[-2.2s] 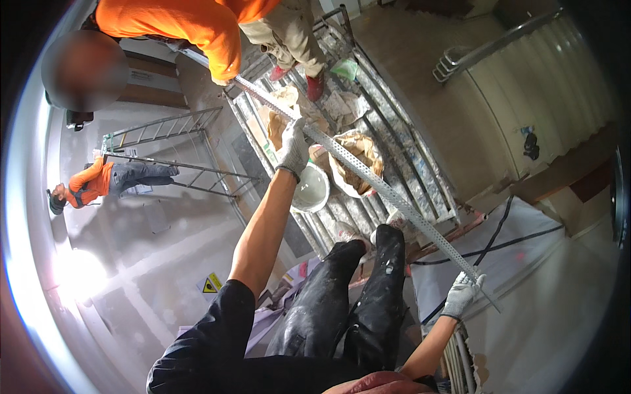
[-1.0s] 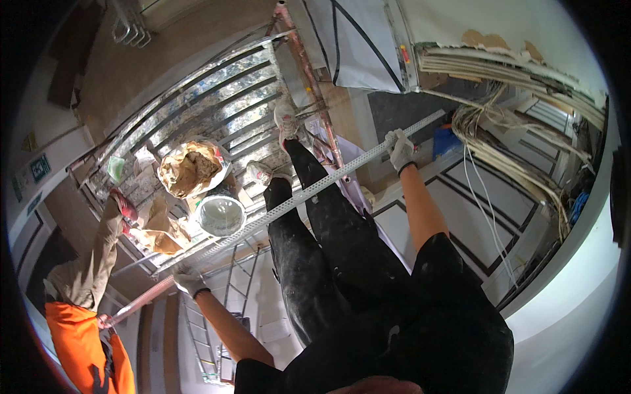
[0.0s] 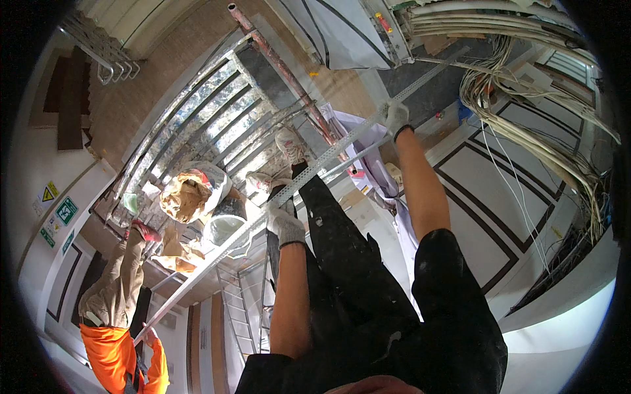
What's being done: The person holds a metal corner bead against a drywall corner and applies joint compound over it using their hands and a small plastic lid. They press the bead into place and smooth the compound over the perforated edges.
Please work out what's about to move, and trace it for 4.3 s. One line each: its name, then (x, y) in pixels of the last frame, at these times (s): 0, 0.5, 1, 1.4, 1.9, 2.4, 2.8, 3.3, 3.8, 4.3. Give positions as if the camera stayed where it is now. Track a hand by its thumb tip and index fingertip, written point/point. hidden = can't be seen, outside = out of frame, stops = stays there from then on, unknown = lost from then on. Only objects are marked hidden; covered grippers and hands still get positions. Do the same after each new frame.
long perforated metal corner bead: (266, 213) (260, 214) (247, 232) (235, 241) (236, 238) (229, 241) stops
left hand: (272, 201)/(273, 197) (240, 219)/(250, 207) (268, 206)/(275, 199) (259, 213)/(271, 202) (247, 222)/(259, 211) (245, 223)/(258, 211) (248, 223)/(260, 212) (250, 221)/(262, 210) (256, 219)/(265, 208) (254, 217)/(263, 207)
right hand: (382, 104)/(379, 106) (403, 95)/(398, 95) (383, 109)/(382, 110) (401, 97)/(395, 99) stops

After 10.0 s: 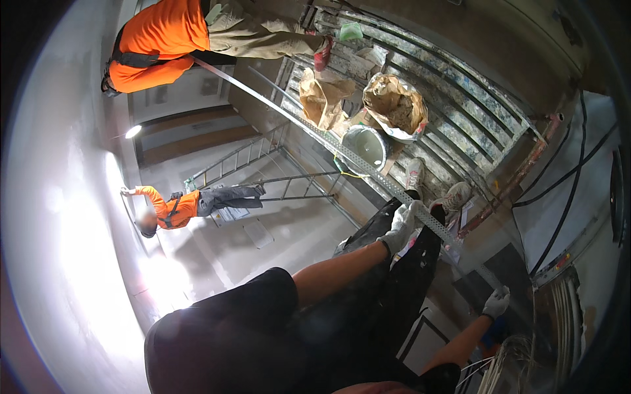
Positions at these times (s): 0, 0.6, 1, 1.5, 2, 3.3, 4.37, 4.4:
long perforated metal corner bead: (368, 168) (369, 169) (369, 169) (370, 171) (368, 171) (382, 159) (365, 260) (364, 261)
left hand: (417, 200)/(422, 206) (419, 202)/(424, 208) (419, 203)/(423, 210) (420, 203)/(424, 208) (419, 203)/(424, 209) (434, 197)/(439, 201) (389, 264)/(395, 262) (388, 266)/(394, 265)
right hand: (510, 294)/(508, 286) (511, 296)/(509, 288) (511, 295)/(510, 287) (511, 294)/(509, 287) (511, 294)/(509, 287) (515, 297)/(514, 291) (497, 298)/(496, 296) (497, 298)/(496, 297)

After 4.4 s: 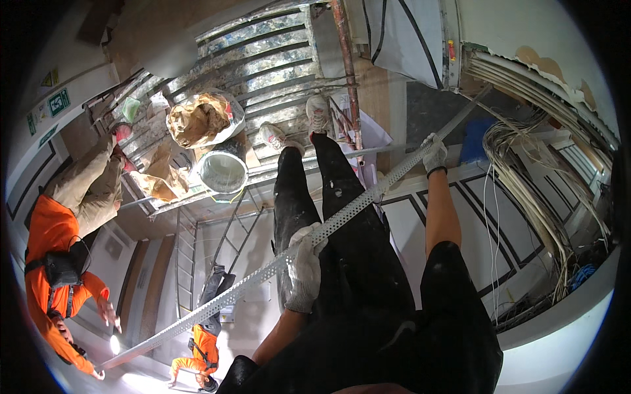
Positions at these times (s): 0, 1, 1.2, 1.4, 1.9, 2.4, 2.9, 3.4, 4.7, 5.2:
long perforated metal corner bead: (301, 246) (210, 245) (180, 218) (182, 173) (179, 140) (126, 160) (119, 153) (115, 161) hidden hidden
left hand: (306, 239)/(311, 231) (298, 211)/(308, 203) (301, 199)/(309, 191) (291, 176)/(295, 167) (178, 131)/(188, 127) (88, 159)/(95, 150) (62, 165)/(68, 159) (97, 163)/(109, 145) unknown
right hand: (433, 134)/(432, 134) (447, 133)/(447, 128) (449, 129)/(450, 123) (450, 126)/(452, 120) (437, 114)/(433, 112) (327, 152)/(322, 149) (276, 124)/(267, 116) (231, 130)/(217, 124) unknown

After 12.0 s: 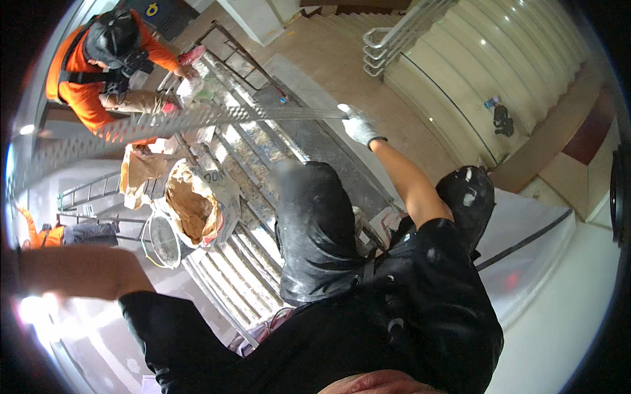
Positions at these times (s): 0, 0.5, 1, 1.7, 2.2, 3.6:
long perforated metal corner bead: (148, 126) (160, 197) (146, 279) (125, 270) (162, 300) (190, 306)
right hand: (345, 120)/(341, 106) (324, 118)/(315, 111) (319, 114)/(308, 111) (313, 116)/(304, 115) (314, 117)/(302, 116) (309, 114)/(297, 114)

